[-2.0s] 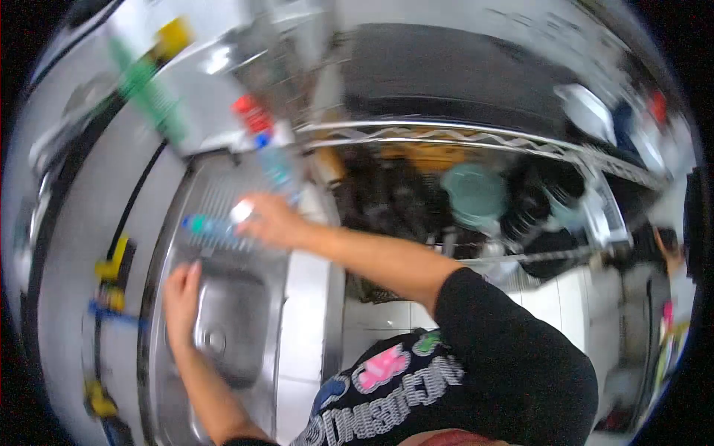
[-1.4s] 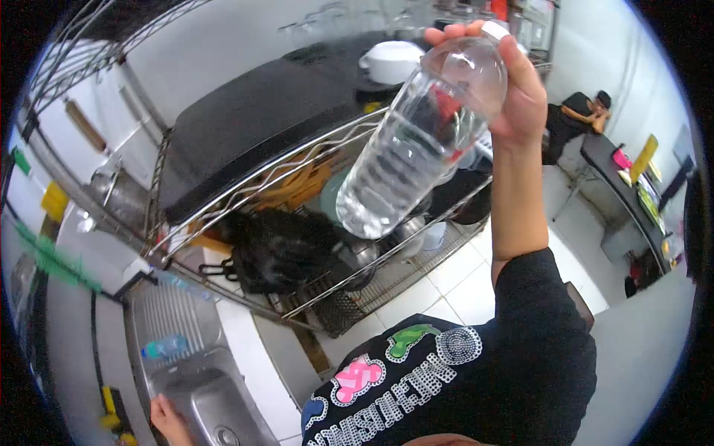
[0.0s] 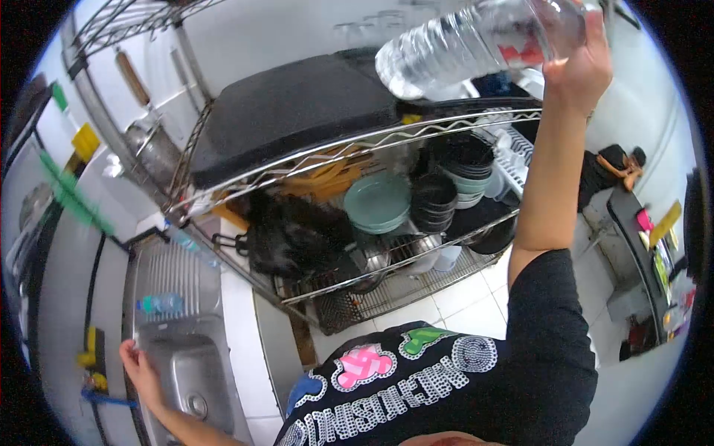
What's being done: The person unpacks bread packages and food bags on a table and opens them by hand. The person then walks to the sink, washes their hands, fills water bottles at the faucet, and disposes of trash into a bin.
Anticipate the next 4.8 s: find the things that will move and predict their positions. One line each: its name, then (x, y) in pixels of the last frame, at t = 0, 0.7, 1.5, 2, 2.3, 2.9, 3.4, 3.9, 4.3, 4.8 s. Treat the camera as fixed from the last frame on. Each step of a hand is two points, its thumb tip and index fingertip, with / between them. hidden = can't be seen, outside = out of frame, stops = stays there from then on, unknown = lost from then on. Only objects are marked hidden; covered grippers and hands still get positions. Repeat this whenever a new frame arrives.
large clear bottle with white cap: (480, 47) (401, 38) hidden hidden hidden hidden hidden hidden hidden hidden
faucet handle: (93, 381) (93, 381) (93, 381) (84, 372) (85, 375) (85, 375) (82, 371) (86, 379) stops
left hand: (136, 343)/(133, 338) (161, 390)/(165, 390) (99, 393)/(94, 392) (76, 352)/(72, 368) (134, 387)/(132, 385) (144, 396)/(147, 402) (75, 353)/(73, 365) (82, 369)/(80, 378) (111, 391)/(115, 397) (198, 415)/(190, 409)
right hand: (600, 14)/outside outside (505, 55)/(507, 37) (546, 88)/(544, 79) (562, 118)/(558, 116) (518, 163)/(518, 150) (502, 156)/(491, 140) (496, 170)/(484, 159) (463, 199)/(452, 188) (249, 332)/(230, 317)

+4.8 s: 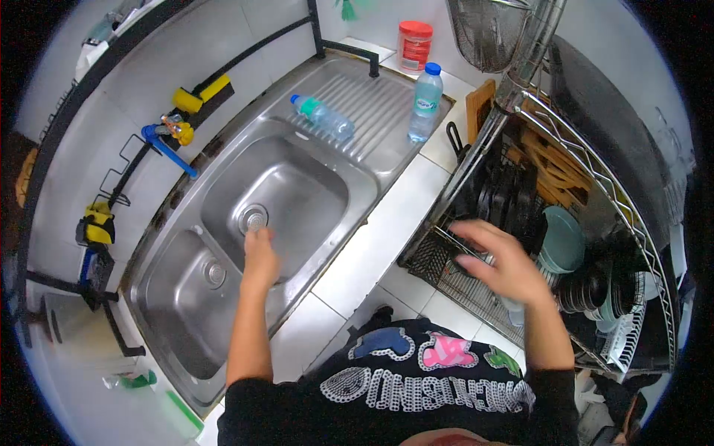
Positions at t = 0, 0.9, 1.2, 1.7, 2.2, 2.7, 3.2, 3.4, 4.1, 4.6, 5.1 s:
blue-capped bottle with pale blue label: (425, 104) (384, 111) (330, 243) outside hidden hidden hidden hidden hidden hidden hidden
blue-capped bottle with green label: (324, 117) (324, 117) (324, 117) (324, 117) (320, 116) (317, 116) (287, 155) (264, 253) (318, 444) hidden hidden
left hand: (270, 250)/(268, 237) (283, 395)/(276, 381) outside outside outside outside outside outside outside outside outside
right hand: (464, 263)/(458, 229) (380, 113)/(399, 96) (339, 264)/(324, 212) outside/(288, 441) (262, 209)/(251, 172) (322, 132)/(335, 118) (323, 177)/(302, 162) (323, 280)/(281, 263) (349, 444)/(328, 437) (364, 411)/(360, 414) (195, 383)/(185, 377)

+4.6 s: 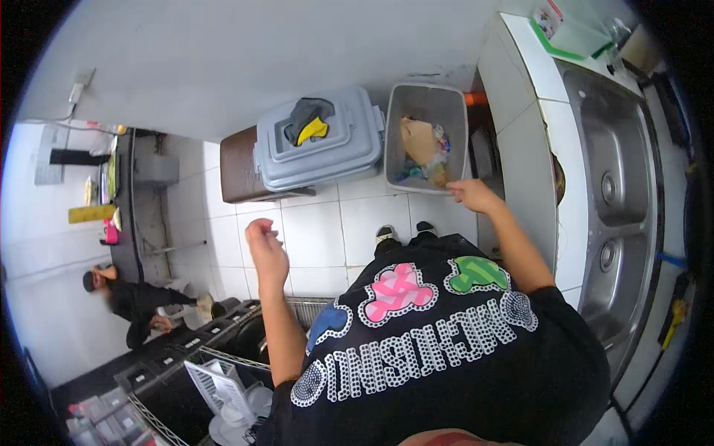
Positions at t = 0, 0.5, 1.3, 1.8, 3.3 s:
left hand: (269, 237)/(270, 224) (323, 208)/(320, 201) (178, 310)/(182, 305) (88, 292)/(85, 288) (91, 167)/(91, 166)
right hand: (455, 198)/(449, 187) (623, 142)/(625, 134) (238, 89)/(249, 79) (141, 141)/(144, 135) (113, 120)/(114, 119)

